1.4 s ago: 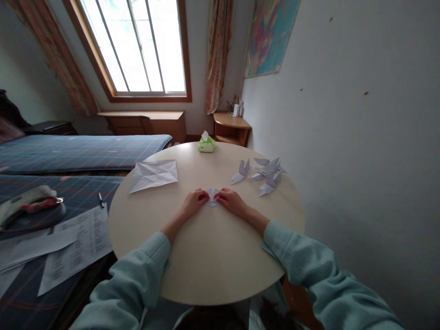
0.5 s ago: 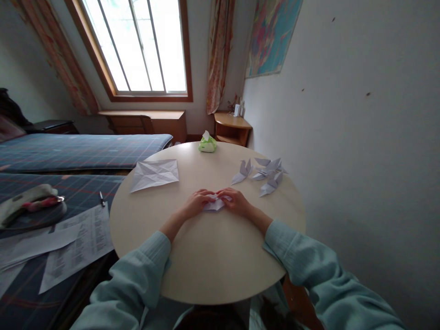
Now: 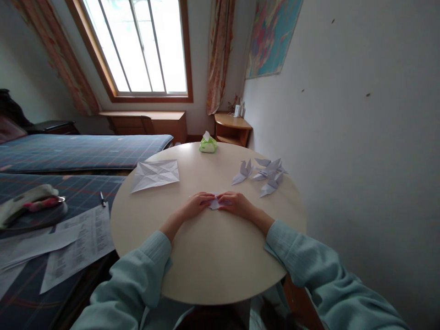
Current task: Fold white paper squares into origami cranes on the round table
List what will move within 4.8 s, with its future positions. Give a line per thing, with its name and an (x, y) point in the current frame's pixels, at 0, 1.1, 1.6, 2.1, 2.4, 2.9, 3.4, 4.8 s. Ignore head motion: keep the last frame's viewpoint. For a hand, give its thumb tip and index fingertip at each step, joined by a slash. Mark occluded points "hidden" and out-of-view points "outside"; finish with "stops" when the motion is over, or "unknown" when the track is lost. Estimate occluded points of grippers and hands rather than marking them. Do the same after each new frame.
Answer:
left hand: (212, 204)/(218, 199) (208, 207)/(213, 206) (208, 207)/(212, 207) (211, 202)/(213, 203) (211, 201)/(212, 201) (211, 203)/(215, 203) (209, 212)/(215, 202) (211, 200)/(204, 205)
right hand: (219, 209)/(218, 205) (220, 206)/(214, 203) (221, 208)/(215, 206) (218, 203)/(216, 204) (218, 202)/(216, 200) (220, 205)/(212, 204) (226, 215)/(218, 205) (221, 198)/(223, 204)

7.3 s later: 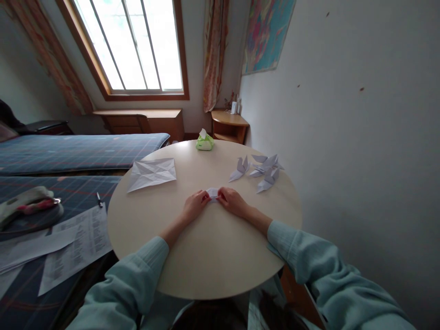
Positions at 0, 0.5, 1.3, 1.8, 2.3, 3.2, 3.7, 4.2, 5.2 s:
partly folded white origami paper: (213, 194) (211, 193) (214, 205) (214, 205) (213, 201) (214, 201) (215, 206) (215, 199) (208, 189)
left hand: (209, 198)/(208, 199) (207, 200)/(213, 200) (207, 203)/(214, 201) (210, 210)/(214, 204) (209, 203)/(212, 203) (210, 207)/(211, 205) (213, 201)/(210, 195) (215, 195)/(214, 187) (209, 185)/(204, 186)
right hand: (217, 198)/(217, 195) (216, 198)/(213, 195) (218, 212)/(217, 204) (217, 212)/(218, 207) (218, 203)/(216, 204) (220, 203)/(216, 204) (217, 200)/(217, 195) (216, 196)/(221, 183) (211, 187)/(215, 185)

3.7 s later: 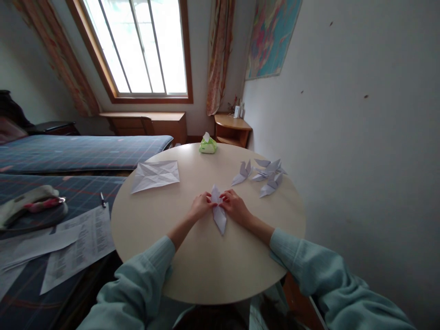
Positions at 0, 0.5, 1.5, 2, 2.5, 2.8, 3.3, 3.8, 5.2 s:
partly folded white origami paper: (218, 209) (218, 203) (211, 192) stops
left hand: (216, 204)/(213, 198) (218, 198)/(217, 190) (212, 188)/(207, 189) (212, 188)/(205, 190) (214, 194)/(210, 195) (213, 193)/(212, 194) (215, 192)/(215, 188) (213, 188)/(212, 189) (212, 188)/(211, 191)
right hand: (220, 203)/(219, 199) (219, 199)/(224, 186) (214, 190)/(218, 188) (214, 190)/(219, 192) (216, 193)/(221, 196) (215, 191)/(217, 196) (216, 187)/(219, 192) stops

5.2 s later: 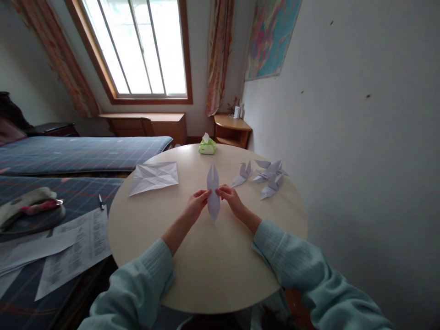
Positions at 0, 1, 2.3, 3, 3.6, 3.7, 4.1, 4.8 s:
partly folded white origami paper: (213, 194) (211, 196) (210, 207) (211, 213) (213, 202) (213, 201) (202, 192) (212, 199)
left hand: (212, 190)/(210, 193) (212, 190)/(211, 194) (214, 193)/(217, 194) (198, 184)/(207, 188) (212, 193)/(207, 199) (212, 192)/(207, 199) (199, 183)/(197, 191) (212, 194)/(211, 195)
right hand: (216, 190)/(217, 196) (211, 194)/(211, 201) (208, 203)/(209, 208) (206, 212)/(210, 215) (210, 198)/(208, 203) (209, 199)/(208, 204) (206, 208)/(208, 210) (214, 194)/(216, 196)

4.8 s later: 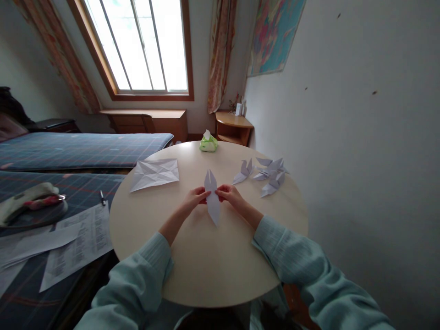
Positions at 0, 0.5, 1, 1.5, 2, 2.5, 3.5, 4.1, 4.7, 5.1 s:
right hand: (214, 191)/(216, 193) (219, 187)/(220, 181) (218, 188)/(217, 186) (217, 189)/(215, 188) (215, 189)/(216, 189) (214, 191)/(216, 192) (214, 191)/(209, 189) (214, 191)/(214, 191) (219, 187)/(220, 186) (218, 187)/(218, 186)

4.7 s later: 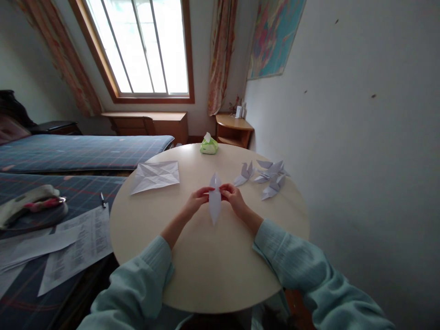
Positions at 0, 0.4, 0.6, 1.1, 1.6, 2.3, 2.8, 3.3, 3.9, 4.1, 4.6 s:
partly folded white origami paper: (215, 198) (216, 197) (216, 196) (211, 187) (212, 186) (214, 185) (215, 191) (217, 194) (219, 202) (220, 202) (221, 196)
left hand: (214, 196)/(214, 190) (215, 197)/(214, 192) (213, 195)/(213, 193) (210, 191)/(210, 191) (212, 191)/(209, 194) (217, 197)/(210, 193) (219, 202)/(217, 204) (220, 203)/(218, 207) (222, 208)/(220, 214) (222, 209)/(221, 214) (218, 201)/(217, 204)
right hand: (219, 190)/(221, 189) (219, 189)/(218, 188) (219, 190)/(217, 188) (215, 193)/(215, 191) (216, 191)/(217, 193) (215, 192)/(219, 190) (217, 191)/(221, 195) (214, 197)/(215, 195) (221, 186)/(217, 195) (223, 185)/(216, 195) (229, 180)/(220, 184)

